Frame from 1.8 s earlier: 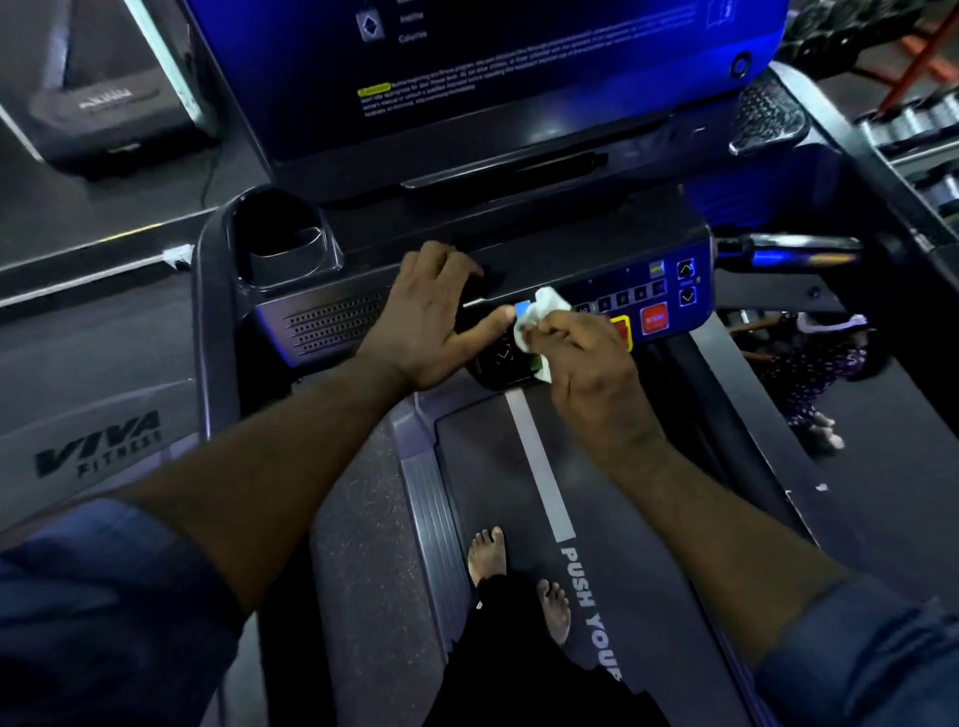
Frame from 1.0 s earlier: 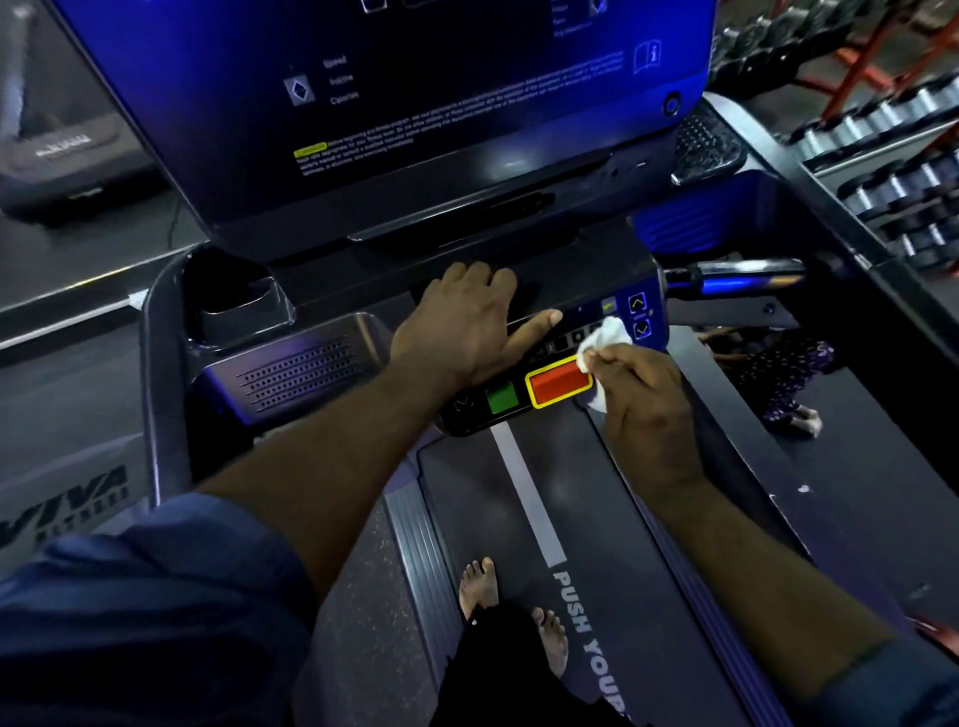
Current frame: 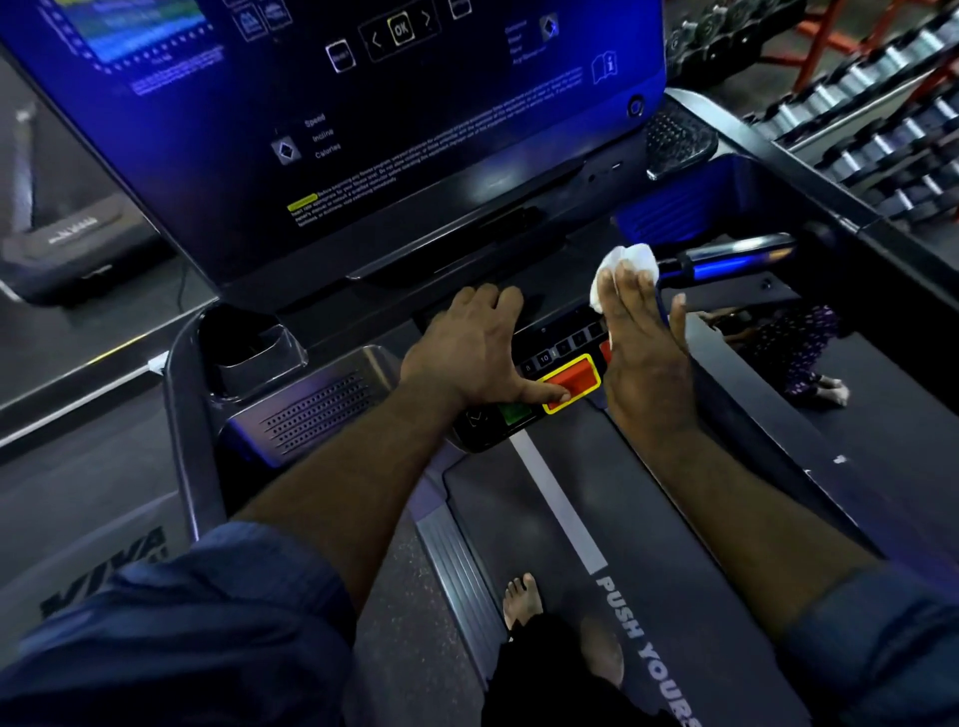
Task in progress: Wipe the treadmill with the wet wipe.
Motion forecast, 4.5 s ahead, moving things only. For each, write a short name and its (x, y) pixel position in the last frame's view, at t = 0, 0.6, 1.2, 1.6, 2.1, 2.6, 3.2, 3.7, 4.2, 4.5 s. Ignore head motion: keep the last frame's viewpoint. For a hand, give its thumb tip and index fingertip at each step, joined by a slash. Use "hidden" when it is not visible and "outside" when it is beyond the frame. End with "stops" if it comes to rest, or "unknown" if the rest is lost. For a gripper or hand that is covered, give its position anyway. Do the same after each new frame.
white wet wipe: (623, 270) (630, 336) (646, 261) (566, 303) (479, 356) (488, 381) (638, 300) (484, 292) outside outside
left hand: (567, 398)/(513, 320) (571, 396)/(514, 319) (565, 353)/(506, 322) (416, 333)/(420, 327) (423, 333)/(416, 327) (452, 341)/(420, 326) (477, 359)/(435, 332) (408, 273)/(389, 274) outside outside
right hand: (627, 354)/(614, 275) (587, 412)/(625, 341) (579, 329)/(639, 273) (489, 389)/(548, 311) (441, 464)/(475, 367) (480, 478)/(487, 385) (624, 350)/(617, 299) (503, 282)/(488, 276) outside outside

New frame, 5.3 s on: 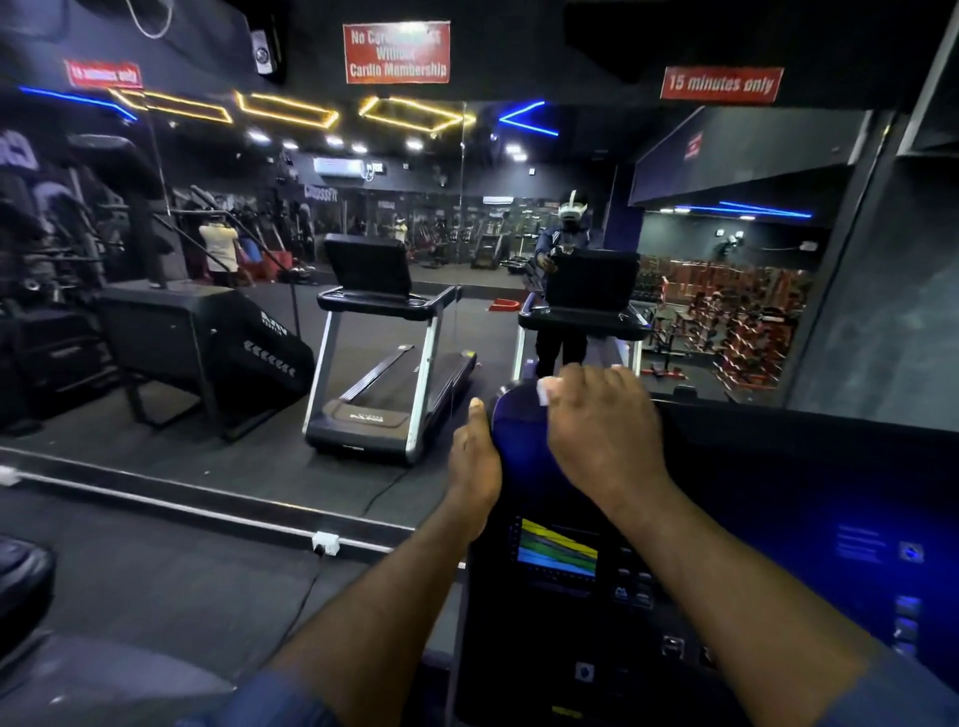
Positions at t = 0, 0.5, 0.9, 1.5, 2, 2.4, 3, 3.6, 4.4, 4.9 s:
white wet wipe: (545, 391) (540, 388) (529, 396) (601, 402) (755, 427) outside outside outside outside outside
left hand: (473, 399)/(515, 432) (475, 397)/(522, 419) (476, 396)/(514, 422) (555, 351)/(551, 397) (674, 378)/(641, 405) (784, 389)/(726, 426) outside/(905, 447) outside/(887, 443) outside/(891, 420) (890, 724)/(878, 639)
right hand: (556, 385)/(572, 395) (550, 395)/(572, 383) (517, 405)/(556, 377) (570, 452)/(603, 379) (697, 480)/(748, 406) (892, 476)/outside outside outside outside outside

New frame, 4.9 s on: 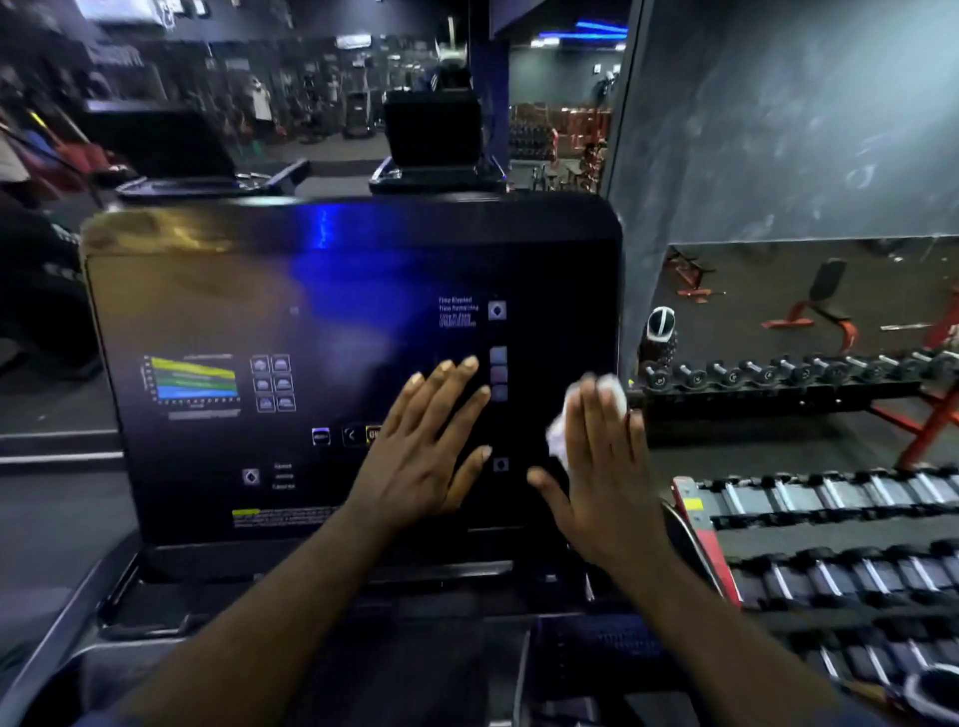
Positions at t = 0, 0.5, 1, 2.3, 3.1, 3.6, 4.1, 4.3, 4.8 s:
white wet wipe: (586, 412) (568, 465) (471, 535) (132, 448) (86, 273) (142, 287) (258, 292) (222, 326) (346, 301)
left hand: (481, 447)/(473, 387) (455, 549)/(443, 498) (302, 539)/(256, 538) (26, 528)/(130, 505) (36, 361)/(156, 375) (24, 284)/(155, 304) (76, 290)/(169, 305) (81, 289)/(125, 277) (234, 222)/(216, 218)
right hand: (538, 477)/(586, 410) (536, 527)/(560, 448) (488, 610)/(454, 532) (112, 526)/(120, 436) (89, 366)/(76, 264) (107, 355)/(134, 266) (208, 354)/(256, 271) (193, 396)/(223, 301) (316, 361)/(357, 271)

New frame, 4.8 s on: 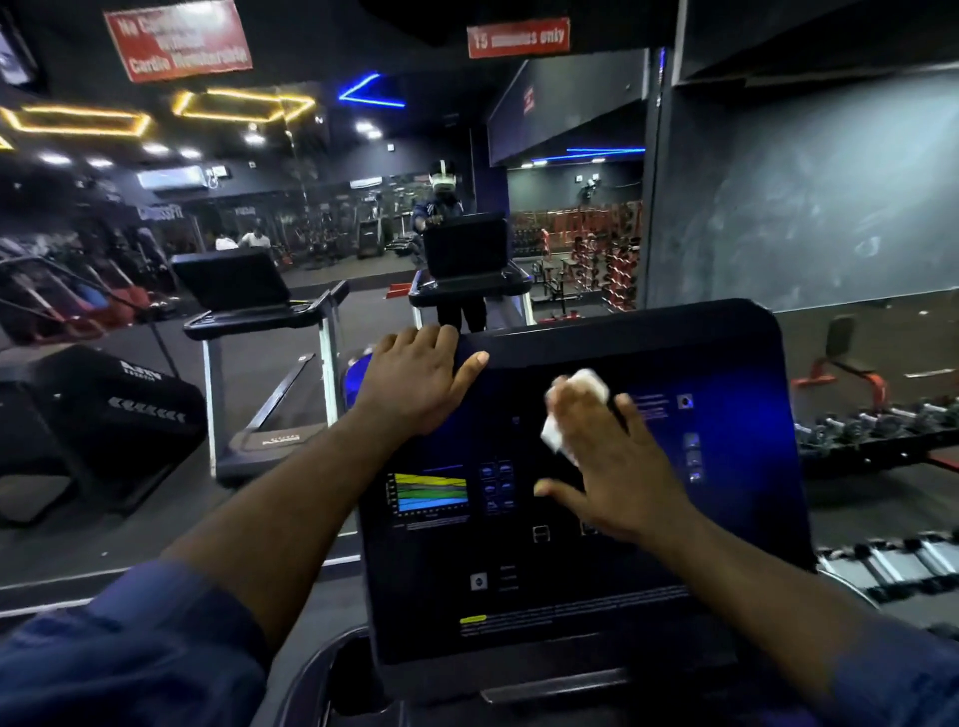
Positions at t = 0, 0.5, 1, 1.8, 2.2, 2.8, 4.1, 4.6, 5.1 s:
white wet wipe: (572, 408) (762, 352) (673, 447) (741, 450) (775, 533) (595, 539) (375, 521) (454, 544) (491, 572)
left hand: (479, 353)/(444, 350) (593, 349)/(542, 336) (646, 349)/(596, 316) (636, 505)/(612, 440) (598, 588)/(561, 524) (490, 549)/(457, 493) (305, 488)/(366, 476) (347, 505)/(412, 508) (346, 507)/(400, 507)
right hand: (552, 462)/(576, 382) (709, 382)/(756, 335) (653, 516)/(674, 437) (691, 497)/(732, 438) (720, 563)/(769, 513) (586, 586)/(594, 508) (376, 572)/(361, 506) (454, 579)/(456, 510) (463, 621)/(475, 549)

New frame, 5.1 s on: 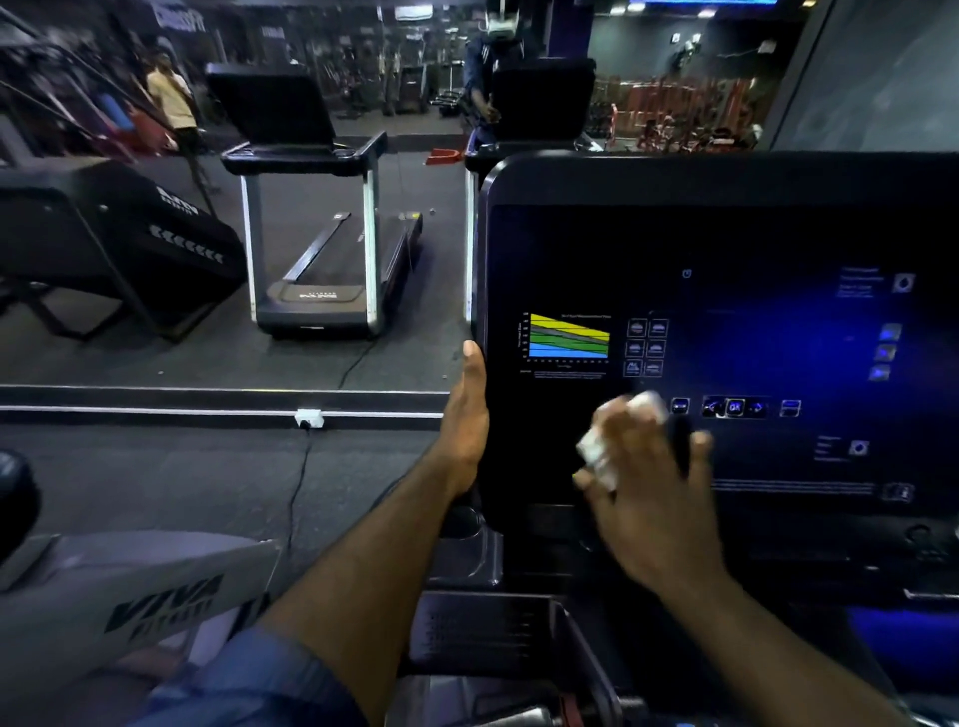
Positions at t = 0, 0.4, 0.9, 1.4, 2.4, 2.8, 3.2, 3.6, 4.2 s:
white wet wipe: (616, 435) (551, 497) (709, 419) (837, 454) (634, 208) (585, 170) (855, 173) (949, 191) (774, 364)
left hand: (471, 342)/(517, 356) (482, 349)/(524, 365) (544, 380)/(473, 337) (600, 429)/(596, 360) (541, 285)/(507, 228) (530, 205)/(496, 159) (703, 183)/(639, 167) (856, 199)/(785, 160) (826, 286)/(818, 207)
right hand: (578, 476)/(601, 410) (535, 544)/(536, 477) (671, 439)/(726, 385) (771, 460)/(837, 429) (608, 267)/(624, 190) (572, 225)/(575, 143) (807, 214)/(858, 131) (896, 239)/(952, 154) (763, 416)/(754, 360)

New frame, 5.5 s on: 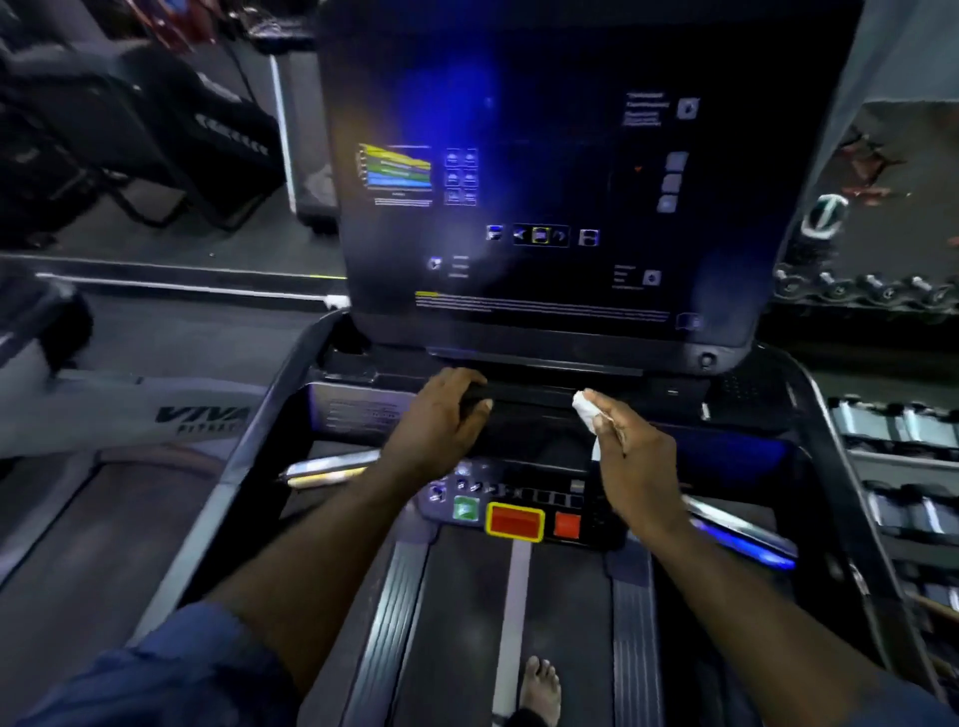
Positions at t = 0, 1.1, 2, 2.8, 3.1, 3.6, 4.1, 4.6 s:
white wet wipe: (589, 415) hidden hidden hidden hidden outside outside outside

